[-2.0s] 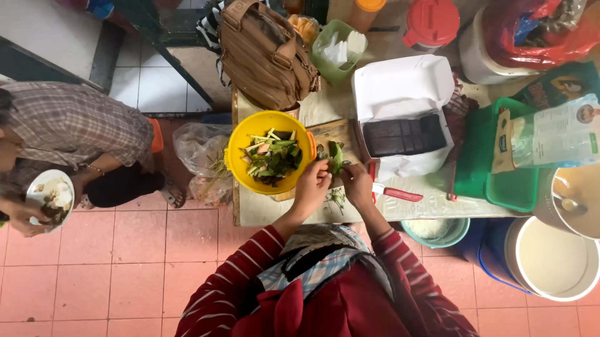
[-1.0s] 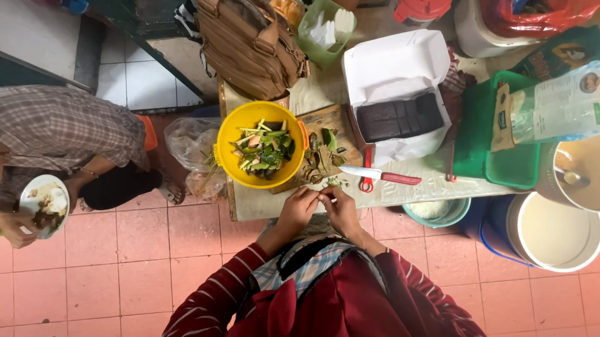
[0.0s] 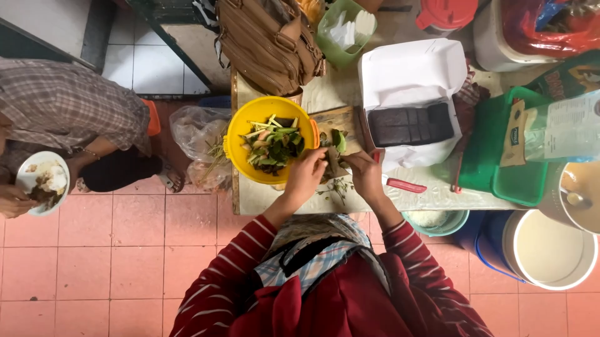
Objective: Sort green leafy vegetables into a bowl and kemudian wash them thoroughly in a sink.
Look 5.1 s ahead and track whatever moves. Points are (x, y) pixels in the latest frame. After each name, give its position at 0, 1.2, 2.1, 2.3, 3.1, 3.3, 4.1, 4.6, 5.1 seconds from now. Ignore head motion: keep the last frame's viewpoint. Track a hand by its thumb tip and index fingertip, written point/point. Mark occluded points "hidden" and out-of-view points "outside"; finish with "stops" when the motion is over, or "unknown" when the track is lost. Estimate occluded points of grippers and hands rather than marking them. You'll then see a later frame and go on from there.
broad bright green leaf: (338, 141) (338, 141) (338, 141) (338, 141) (338, 141) (338, 141) (338, 141) (342, 141) (352, 163)
left hand: (326, 163)/(325, 150) (341, 159)/(344, 152) (315, 162)/(313, 146) (332, 175)/(334, 161) (344, 169)/(342, 165) (341, 167)/(341, 164) (323, 165)/(325, 160) (299, 149)/(295, 136) (346, 162)/(345, 157)
right hand: (351, 163)/(344, 157) (351, 155)/(352, 153) (350, 162)/(355, 157) (354, 165)/(356, 159) (352, 170)/(353, 165) (347, 174)/(347, 165) (337, 155)/(334, 159) (339, 144)/(345, 138) (353, 162)/(352, 158)

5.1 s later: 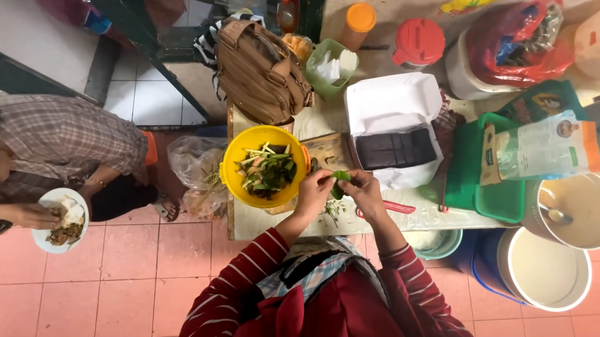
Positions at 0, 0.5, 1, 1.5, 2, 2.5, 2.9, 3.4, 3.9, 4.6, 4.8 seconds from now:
red plastic bag: (518, 47) (518, 47) (518, 47) (518, 47) (518, 47) (518, 47) (532, 36) (500, 57) (499, 63) stops
small blue plastic bag: (506, 49) (506, 49) (506, 49) (506, 49) (506, 49) (506, 49) (506, 49) (503, 32) (500, 45) (495, 45) (492, 48)
broad bright green leaf: (339, 182) (328, 184) (327, 185) (327, 186) (269, 154) hidden hidden hidden hidden hidden hidden
left hand: (336, 183)/(335, 178) (326, 178)/(330, 179) (322, 187)/(325, 183) (323, 185)/(327, 183) (276, 158)/(265, 149) (371, 157)/(373, 140) (545, 62)/(562, 46) (491, 64)/(490, 37) (485, 73)/(487, 37) (480, 67)/(474, 47) (467, 64)/(465, 45)
right hand: (342, 183)/(340, 178) (335, 189)/(333, 179) (332, 184)/(332, 182) (332, 181)/(328, 184) (349, 175)/(345, 169) (494, 130)/(497, 117) (586, 32)/(585, 37) (522, 65)/(515, 64) (503, 58)/(502, 50) (506, 68)/(501, 51) (509, 73)/(502, 62)

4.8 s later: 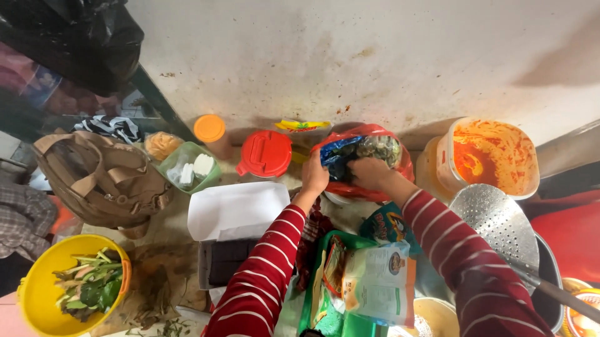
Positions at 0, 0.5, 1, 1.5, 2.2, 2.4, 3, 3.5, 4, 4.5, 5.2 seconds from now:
red plastic bag: (364, 161) (363, 160) (363, 159) (363, 157) (358, 151) (356, 152) (361, 154) (362, 152) (353, 152) (349, 170) (349, 170)
small blue plastic bag: (337, 154) (336, 157) (341, 156) (341, 148) (334, 141) (331, 144) (330, 161) stops
clear bag of herbs: (380, 149) (383, 147) (378, 143) (379, 141) (367, 133) (362, 138) (363, 138) (363, 148) stops
sprig of green leaves: hidden hidden hidden hidden hidden hidden hidden (394, 151) (375, 144) (196, 273) (143, 299)
left hand: (323, 165)/(319, 147) (323, 172)/(322, 149) (336, 160)/(328, 147) (340, 174)/(353, 163) (361, 170)/(373, 160) (355, 169)/(364, 156) (349, 165)/(351, 155) (365, 170)/(364, 161) (350, 164)/(341, 146) (159, 240)/(160, 234) (149, 292)/(155, 283)
right hand: (355, 178)/(350, 166) (347, 148)/(354, 145) (362, 169)/(354, 167) (365, 173)/(370, 172) (386, 151)/(383, 127) (380, 177)/(378, 171) (384, 181)/(389, 172) (388, 160)/(393, 150) (367, 150)/(370, 145) (199, 283)/(197, 272) (137, 307)/(141, 299)

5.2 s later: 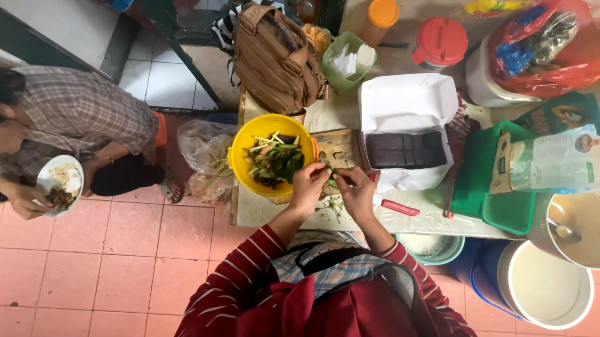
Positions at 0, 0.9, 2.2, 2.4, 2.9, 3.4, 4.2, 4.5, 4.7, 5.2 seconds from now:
sprig of green leaves: (330, 173) (326, 183) (338, 175) (336, 178) (334, 193) (281, 155) hidden hidden hidden hidden
left hand: (329, 170)/(330, 164) (318, 207)/(323, 200) (337, 180)/(335, 172) (340, 182)/(337, 176) (332, 189)/(332, 185) (281, 159)/(281, 147) (276, 158)/(278, 153) (268, 158)/(271, 151) (268, 153)/(270, 148) (337, 169)/(330, 156)
right hand: (334, 177)/(336, 171) (328, 205)/(329, 202) (352, 177)/(351, 170) (346, 179)/(347, 176) (337, 184)/(332, 185) (348, 175)/(345, 174) (344, 167)/(341, 167) (352, 164)/(351, 164) (356, 164)/(354, 164) (364, 163)/(362, 163)

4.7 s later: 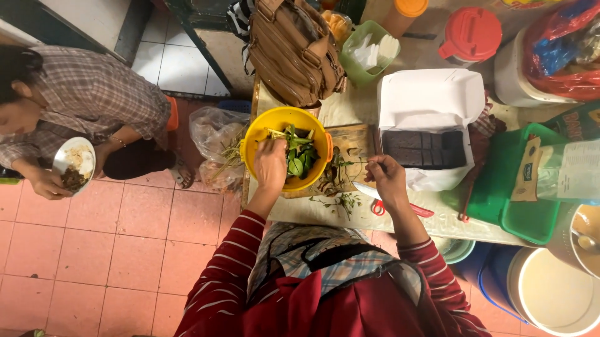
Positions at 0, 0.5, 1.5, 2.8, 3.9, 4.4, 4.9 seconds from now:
yellow plastic bowl of greens: (286, 150) (286, 150) (286, 150) (286, 150) (419, 249) (423, 273) (381, 219)
bunch of stem scraps: (345, 201) (345, 201) (345, 201) (345, 201) (345, 201) (347, 185) (344, 165)
left hand: (281, 146)/(283, 142) (352, 167)/(345, 153) (330, 159)/(330, 160) (257, 169)/(228, 156) (377, 255)/(380, 239) (344, 192)/(355, 185) (338, 167)/(343, 160)
right hand: (371, 162)/(369, 162) (380, 161)/(378, 160) (343, 163)/(342, 164) (349, 189)/(351, 182) (430, 282)/(430, 268) (430, 307)/(432, 295) (400, 252)/(397, 243)

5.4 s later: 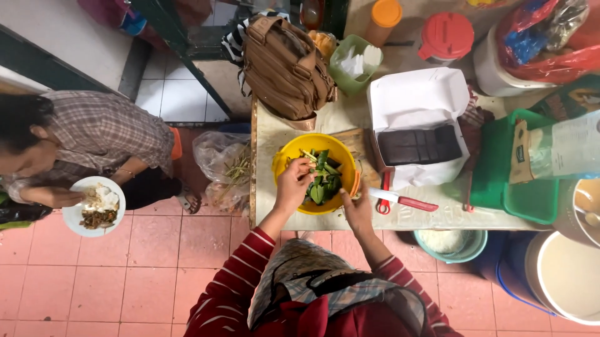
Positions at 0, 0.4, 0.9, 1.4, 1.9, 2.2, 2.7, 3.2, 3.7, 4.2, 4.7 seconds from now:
yellow plastic bowl of greens: (315, 173) (311, 171) (314, 167) (331, 191) outside outside outside outside outside outside outside
left hand: (312, 173)/(310, 161) (341, 169)/(338, 154) (337, 113)/(353, 90) (379, 179)/(388, 163) outside outside outside outside outside outside outside
right hand: (340, 192)/(343, 185) (345, 167)/(347, 167) (352, 159)/(350, 158) (371, 209)/(377, 196) outside outside outside outside outside outside outside

